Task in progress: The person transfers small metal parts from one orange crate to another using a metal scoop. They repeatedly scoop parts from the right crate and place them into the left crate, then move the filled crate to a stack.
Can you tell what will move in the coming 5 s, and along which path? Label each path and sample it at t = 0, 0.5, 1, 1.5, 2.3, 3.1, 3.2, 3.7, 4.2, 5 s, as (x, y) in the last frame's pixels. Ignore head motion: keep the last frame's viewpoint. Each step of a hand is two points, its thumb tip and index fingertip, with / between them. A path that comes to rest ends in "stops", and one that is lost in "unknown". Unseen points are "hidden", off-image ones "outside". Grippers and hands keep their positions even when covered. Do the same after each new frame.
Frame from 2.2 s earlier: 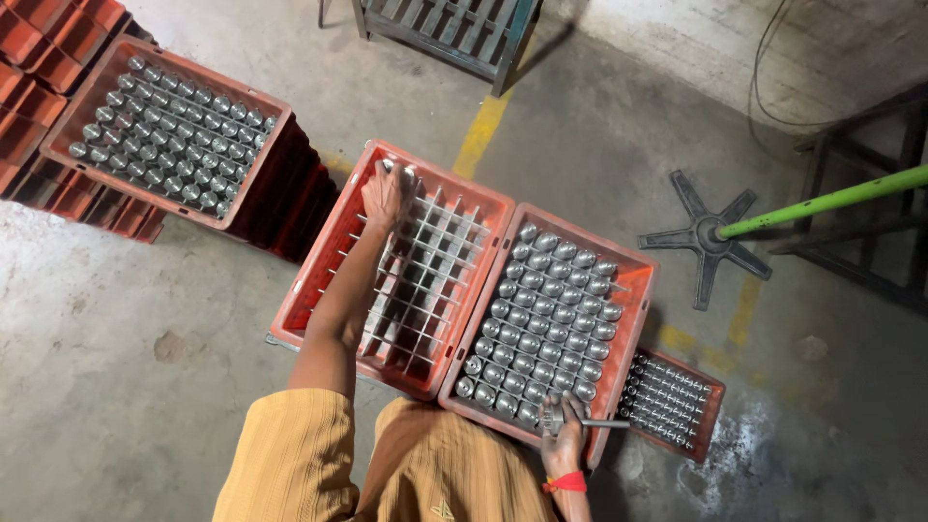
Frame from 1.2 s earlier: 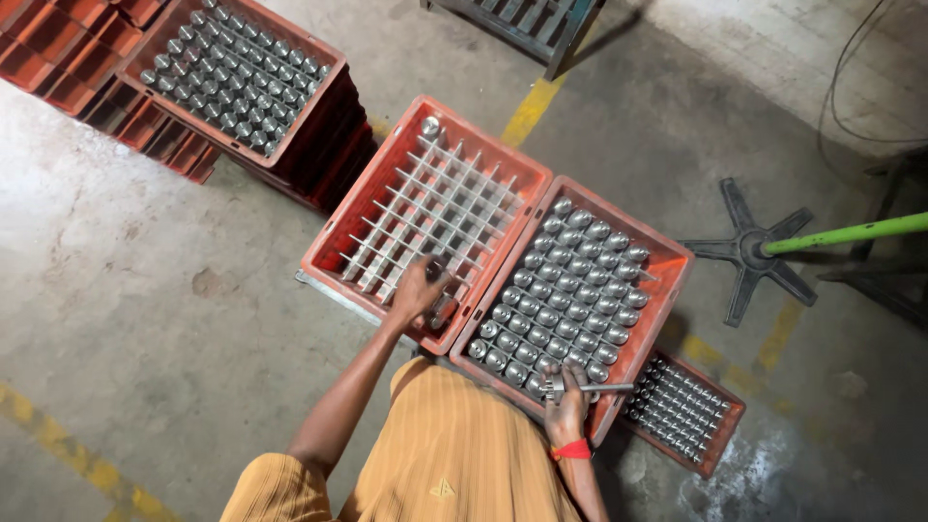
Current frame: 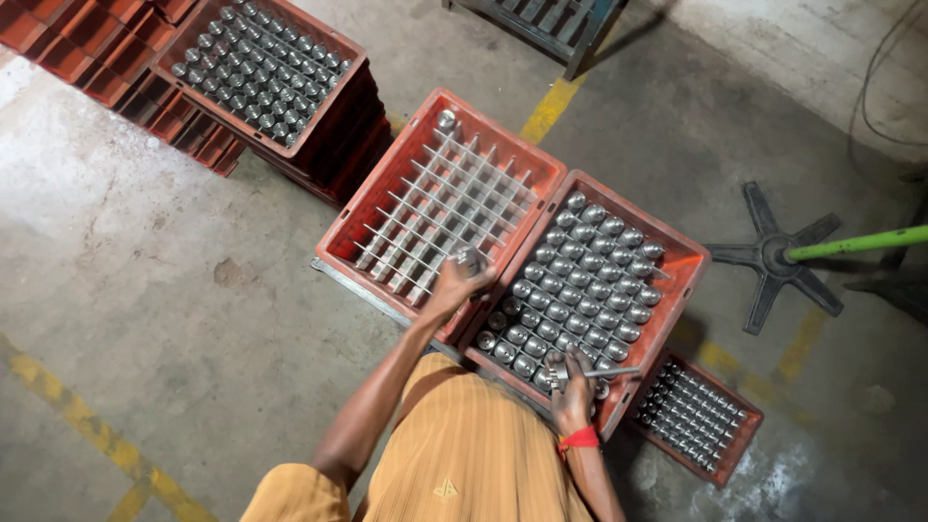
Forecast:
metal gauge tool with rod handle: (576, 374) (589, 370) (610, 369) (669, 410) (605, 413) (569, 372) (568, 353) (579, 366) (656, 418) (582, 338)
shiny metal cylinder: (467, 261) (528, 320) (565, 369) (619, 299) (659, 282) stops
shiny metal cylinder: (447, 120) (447, 120) (447, 120) (447, 120) (449, 119) (479, 228) (505, 301) (541, 376) (652, 263) (666, 267)
left hand: (499, 273)/(490, 267) (550, 338)/(538, 318) (552, 385)/(567, 351) (627, 315)/(618, 282) (458, 137)/(444, 103) (501, 240)/(485, 239) (514, 321)/(513, 303) (539, 403)/(541, 377) (653, 279)/(659, 242) (577, 338)/(602, 310)
right hand: (569, 355)/(569, 349) (581, 351)/(585, 345) (593, 344)/(597, 339) (671, 387)/(675, 383) (608, 386)/(611, 382) (568, 351)/(571, 345) (563, 330)/(564, 325) (558, 347)/(559, 340) (659, 395)/(664, 389) (538, 370)/(550, 349)

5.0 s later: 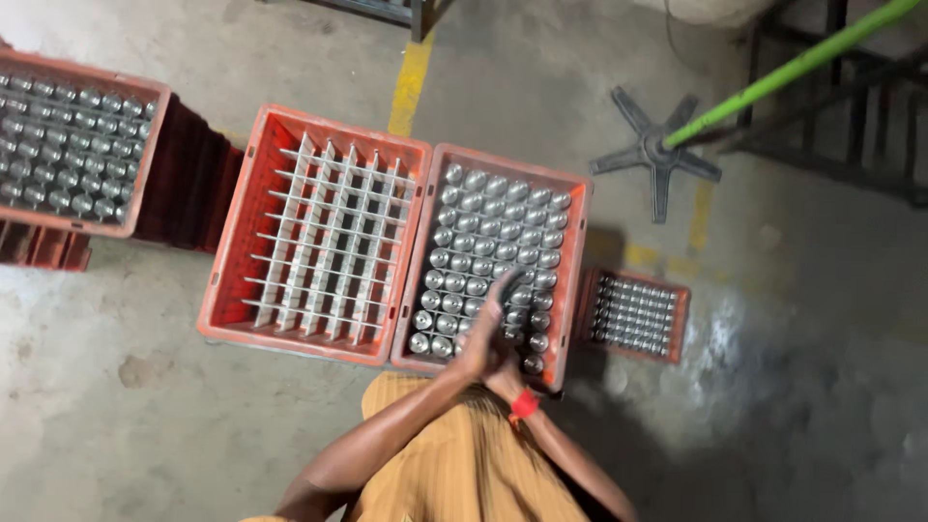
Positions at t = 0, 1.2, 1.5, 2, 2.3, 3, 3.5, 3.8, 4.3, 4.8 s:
metal gauge tool with rod handle: (508, 297) (525, 401) (621, 392) (627, 363) (649, 378) (691, 405) (702, 339) (709, 336) (692, 360) (649, 395)
orange crate of metal cylinders: (493, 265) (506, 281) (521, 330) (522, 347) (514, 362) (622, 414) (642, 321) (647, 319) (652, 308) (652, 308)
left hand: (492, 309)/(510, 271) (483, 392)/(490, 374) (552, 412)/(549, 372) (455, 320)/(424, 315) (428, 345)/(411, 353) (573, 415)/(553, 406) (606, 301)/(592, 299) (612, 296)/(590, 291) (631, 356)/(614, 349) (560, 348)/(557, 339)
right hand: (480, 344)/(483, 319) (510, 372)/(499, 368) (597, 385)/(593, 378) (607, 372)/(601, 359) (602, 395)/(595, 378) (666, 400)/(666, 393) (684, 331)/(693, 329) (689, 329)/(697, 332) (689, 343)/(697, 331) (642, 375)/(631, 379)

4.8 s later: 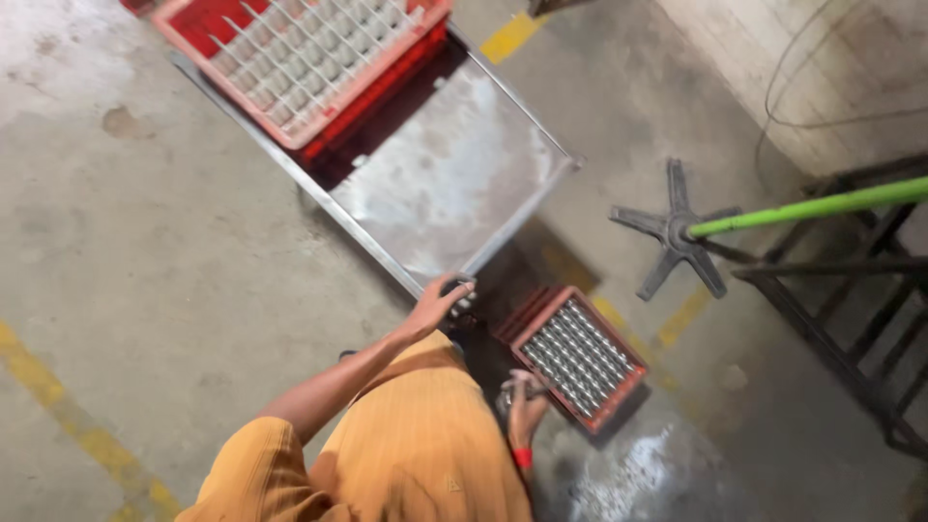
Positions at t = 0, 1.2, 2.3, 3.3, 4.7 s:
metal gauge tool with rod handle: (519, 391) (400, 124) (520, 277) (200, 159) hidden
orange crate with empty divider grid: (304, 51) (337, 36) (474, 183) stops
left hand: (465, 289)/(470, 287) (221, 21)/outside (370, 181)/(363, 149) (47, 81)/(84, 89) outside
right hand: (524, 369)/(513, 370) (373, 120)/(388, 124) (503, 265)/(518, 274) (191, 137)/(195, 160) outside

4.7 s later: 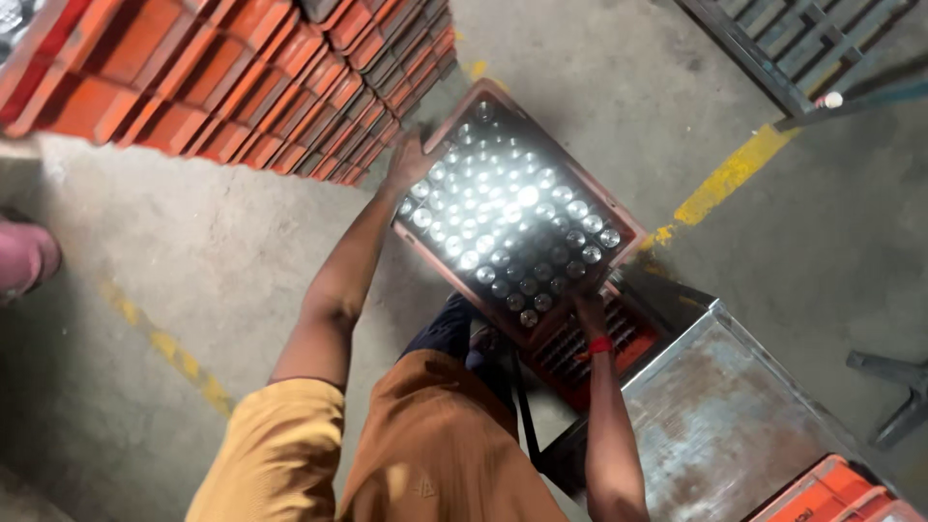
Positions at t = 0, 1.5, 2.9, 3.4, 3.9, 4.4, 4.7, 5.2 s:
metal gauge tool with rod handle: hidden (629, 486) outside outside outside outside stops
orange crate with empty divider grid: (834, 500) (834, 500) (834, 500) outside (796, 521) (789, 509) (790, 500) (800, 516)
orange crate of metal cylinders: (515, 210) (543, 381) (718, 485) (712, 471) (688, 433) (693, 444) (710, 487) (710, 487)
left hand: (468, 136)/(431, 104) (491, 296)/(484, 283) (665, 432)/(672, 412) (622, 448)/(602, 423) (583, 418)/(551, 398) (591, 422)/(555, 400) (660, 509)/(647, 489) (668, 490)/(672, 471)
right hand: (560, 271)/(569, 260) (599, 475)/(603, 464) outside outside outside outside outside outside

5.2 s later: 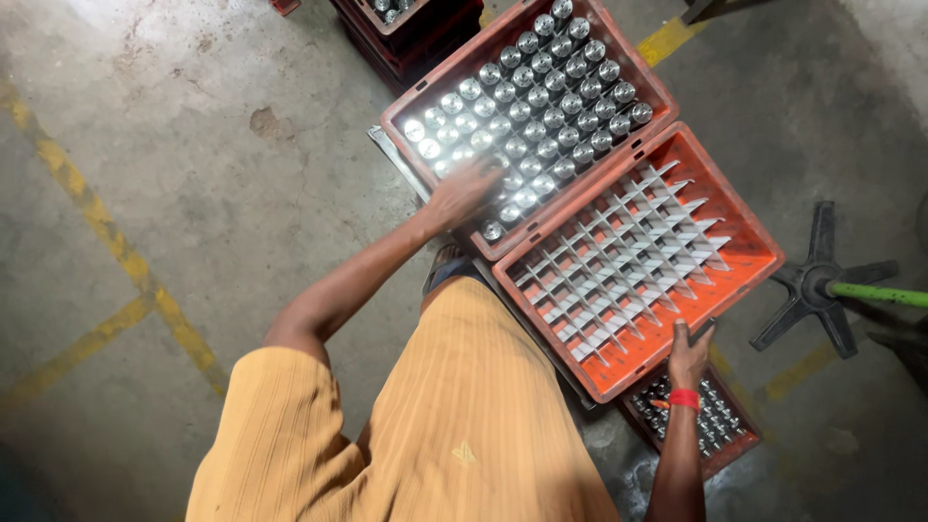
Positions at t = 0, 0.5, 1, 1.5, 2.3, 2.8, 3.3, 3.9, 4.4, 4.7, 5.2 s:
metal gauge tool with rod handle: (699, 335) (688, 373) (573, 353) (599, 368) (599, 336) (599, 342) (588, 349) (609, 328) (593, 337) (586, 328) (591, 355)
shiny metal cylinder: (493, 231) (493, 231) (499, 244) (566, 285) (575, 344) (529, 284) (522, 277) stops
shiny metal cylinder: hidden hidden hidden (510, 215) (510, 215) (510, 215) (490, 220) (564, 316) (564, 331) (548, 316) (540, 263)
left hand: (506, 194)/(511, 171) (498, 226)/(516, 236) (498, 257)/(512, 250) (572, 312)/(574, 295) (565, 365)/(566, 335) (499, 303)/(521, 262) (497, 233)/(493, 212) (542, 327)/(555, 308) (545, 349)/(557, 323) (537, 342)/(534, 313) (493, 279)/(513, 244)
right hand: (678, 314)/(719, 318) (722, 378)/(700, 358) (589, 341)/(568, 339) (611, 347)/(618, 335) (593, 315)/(596, 305) (603, 323)/(606, 316) (590, 330)/(594, 321) (607, 306)/(615, 296) (591, 312)/(597, 305) (587, 308)/(591, 300) (603, 336)/(606, 331)

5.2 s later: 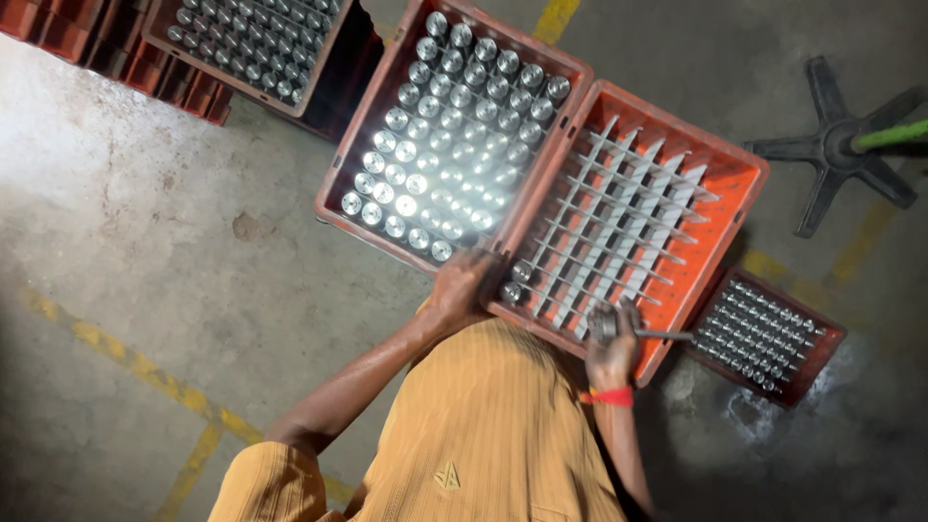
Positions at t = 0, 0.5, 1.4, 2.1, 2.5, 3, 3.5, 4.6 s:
metal gauge tool with rod handle: (621, 329) (607, 333) (606, 310) (611, 331) (608, 324) (597, 309) stops
shiny metal cylinder: (483, 220) (470, 210) (575, 329) (530, 248) stops
shiny metal cylinder: hidden hidden (490, 199) (490, 199) (489, 197) (527, 276) (560, 319) (533, 296)
left hand: (492, 297)/(496, 256) (486, 226)/(471, 195) (573, 356)/(570, 325) (501, 259)/(513, 236) (493, 209)/(493, 185) (543, 288)/(538, 269) (563, 350)/(561, 326) (463, 238)/(452, 211)
right hand: (625, 306)/(625, 299) (610, 314)/(598, 310) (581, 295)/(584, 283) (609, 311)/(611, 304) (601, 308)/(603, 297) (586, 288)/(589, 277) (577, 290)/(577, 280) (595, 291)/(596, 284)

